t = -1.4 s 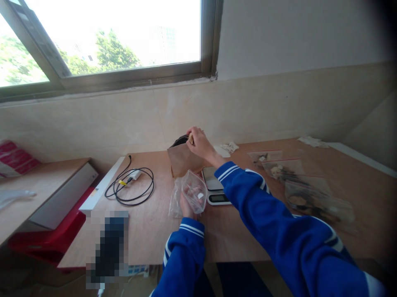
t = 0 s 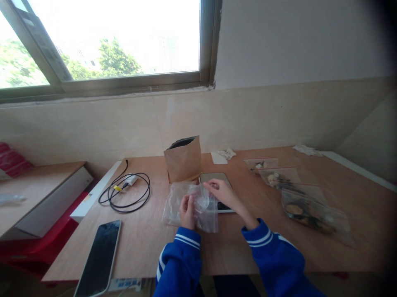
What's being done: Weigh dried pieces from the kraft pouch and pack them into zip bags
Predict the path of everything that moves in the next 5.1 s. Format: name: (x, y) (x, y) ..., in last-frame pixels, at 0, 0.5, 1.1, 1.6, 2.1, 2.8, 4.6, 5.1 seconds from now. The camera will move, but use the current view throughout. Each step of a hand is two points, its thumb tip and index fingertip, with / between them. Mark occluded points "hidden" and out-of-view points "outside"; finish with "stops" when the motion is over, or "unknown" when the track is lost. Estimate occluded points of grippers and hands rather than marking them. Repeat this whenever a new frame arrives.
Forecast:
clear zip bag: (202, 208) (204, 204) (181, 202) (180, 207) (172, 204) stops
clear zip bag with red seal: (316, 217) (316, 217) (317, 214) (318, 225) (283, 221) (232, 213) (214, 196) (197, 194)
left hand: (192, 196)/(194, 195) (193, 197)/(192, 197) (172, 192)/(167, 189) (177, 206)/(169, 196) (215, 203)/(209, 188) (233, 217)/(235, 222) (193, 190)/(206, 188) (187, 190)/(197, 189)
right hand: (204, 183)/(205, 189) (217, 208)/(222, 195) (287, 212)/(299, 204) (304, 223)/(305, 217) (303, 217)/(295, 212) (252, 207)/(249, 213) (233, 199)/(232, 195) (192, 191)/(187, 188)

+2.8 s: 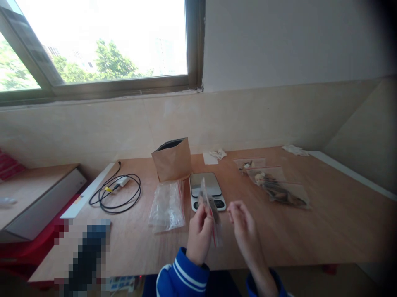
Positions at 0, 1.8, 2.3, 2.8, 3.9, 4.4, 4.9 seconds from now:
clear zip bag with red seal: (208, 212) (192, 196) (183, 194) (184, 195) (178, 191) stops
bunch of brown dried slices: hidden hidden (182, 190) (185, 191) (189, 150) (174, 140) (178, 135)
left hand: (213, 216)/(215, 221) (179, 191)/(193, 189) (176, 191)/(186, 190) (178, 192)/(185, 190) (175, 191)/(180, 190) stops
right hand: (230, 206)/(229, 212) (211, 199)/(211, 195) (179, 192)/(175, 190) (180, 197)/(181, 196) (183, 151)/(182, 146) (172, 142)/(167, 138) (174, 136)/(171, 132)

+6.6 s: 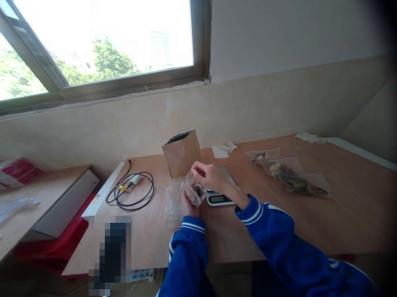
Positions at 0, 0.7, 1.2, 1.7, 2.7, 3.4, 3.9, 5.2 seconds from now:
clear zip bag with red seal: (195, 189) (204, 180) (203, 180) (198, 180) (195, 183) (194, 184) (194, 184) (200, 187)
bunch of dark dried slices: (197, 191) (204, 185) (204, 184) (204, 182) (185, 139) (184, 144) hidden hidden
left hand: (187, 185)/(193, 183) (194, 187)/(195, 182) (196, 189)/(194, 183) (193, 187)/(197, 183) (188, 189)/(191, 184) (187, 189)/(190, 185) (187, 188)/(190, 186) (192, 187)/(197, 183)
right hand: (193, 171)/(193, 176) (199, 191)/(195, 182) (197, 193)/(194, 182) (199, 189)/(197, 180) (180, 142)/(179, 132) (185, 147)/(178, 143) (185, 144)/(179, 147) (216, 163)/(213, 160)

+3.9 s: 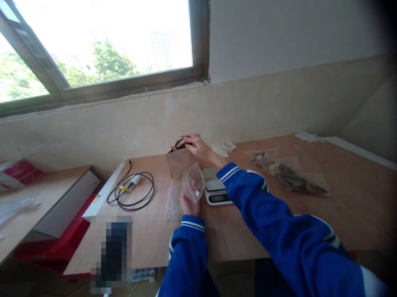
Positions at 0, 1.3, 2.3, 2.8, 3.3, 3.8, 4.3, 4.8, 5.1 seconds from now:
clear zip bag with red seal: (194, 184) (199, 187) (229, 210) (211, 212) (204, 193) (185, 201) stops
zip bag of brown dried slices: (304, 183) (304, 183) (304, 183) (304, 183) (304, 183) (303, 182) (274, 182) (225, 199) (224, 198)
left hand: (187, 188)/(190, 186) (192, 187)/(196, 183) (217, 194)/(218, 197) (180, 182)/(182, 189) (201, 197)/(197, 196) (175, 197)/(165, 187) (216, 205)/(211, 192) (226, 207)/(219, 211) (231, 211)/(226, 208)
right hand: (184, 144)/(179, 147) (215, 162)/(213, 159) (240, 192)/(231, 199) (221, 217)/(216, 214) (235, 202)/(229, 197) (283, 186)/(295, 178) (283, 189)/(280, 181) (240, 195)/(242, 188) (222, 206)/(225, 213)

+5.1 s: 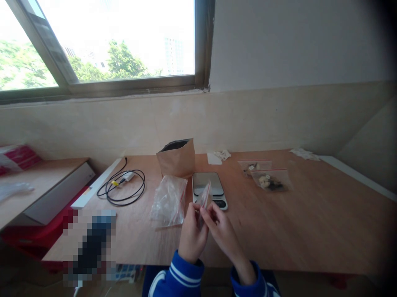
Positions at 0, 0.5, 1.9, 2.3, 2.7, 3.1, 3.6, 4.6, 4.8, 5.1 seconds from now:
zip bag of brown dried slices: (204, 202) (203, 207) (215, 214) (210, 214) (194, 204) (180, 198) (180, 201) (178, 200) stops
left hand: (210, 217)/(207, 213) (205, 207)/(207, 216) (190, 206)/(192, 225) (195, 205)/(207, 202) (182, 191)/(194, 189) (173, 189)/(180, 186) (175, 189)/(181, 185) (171, 191)/(180, 187) unknown
right hand: (203, 210)/(205, 218) (208, 208)/(203, 212) (239, 204)/(240, 215) (233, 209)/(229, 217) (217, 206)/(217, 203) (180, 192)/(174, 185) (176, 201)/(174, 187) (172, 199)/(172, 188) (171, 196)/(171, 186) (171, 194)/(171, 182)

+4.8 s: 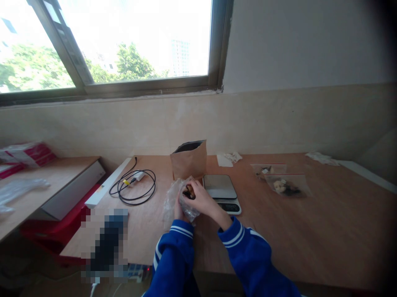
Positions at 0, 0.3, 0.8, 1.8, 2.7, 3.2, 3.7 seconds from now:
bunch of orange-brown dried slices: (189, 191) (191, 190) (191, 189) (190, 139) hidden hidden hidden
right hand: (184, 197)/(184, 186) (184, 195)/(184, 183) (187, 194)/(184, 185) (190, 129)/(190, 128) (188, 140)/(187, 140) (185, 147)/(186, 150) (188, 197)/(181, 195)

